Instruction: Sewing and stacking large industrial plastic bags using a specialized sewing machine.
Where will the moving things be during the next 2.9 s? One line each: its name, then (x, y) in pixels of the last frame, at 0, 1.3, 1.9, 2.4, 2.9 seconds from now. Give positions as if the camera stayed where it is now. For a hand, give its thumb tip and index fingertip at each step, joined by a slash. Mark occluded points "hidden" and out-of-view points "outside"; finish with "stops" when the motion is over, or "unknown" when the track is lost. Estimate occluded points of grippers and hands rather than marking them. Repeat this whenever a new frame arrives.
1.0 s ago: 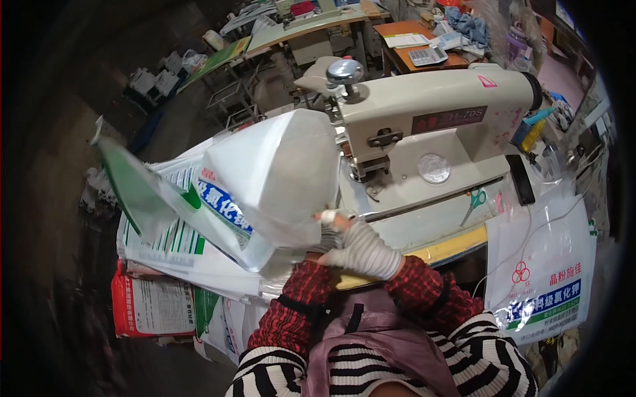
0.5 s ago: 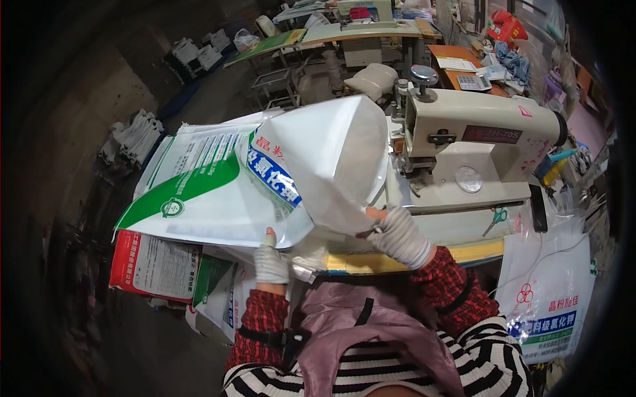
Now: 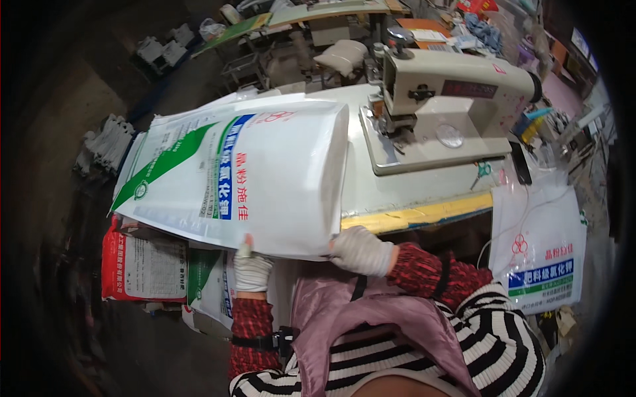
white plastic fertilizer bag with green, blue and red print: (234, 179) (253, 223) (217, 321) (241, 292) (234, 280)
left hand: (234, 236)/(238, 225) (258, 314)/(261, 309) (274, 378)/(277, 384) (280, 349)/(280, 354) (205, 262)/(198, 260)
right hand: (333, 255)/(327, 250) (356, 211)/(365, 200) (266, 290)/(268, 287) (288, 261)/(290, 261) (295, 279)/(292, 279)

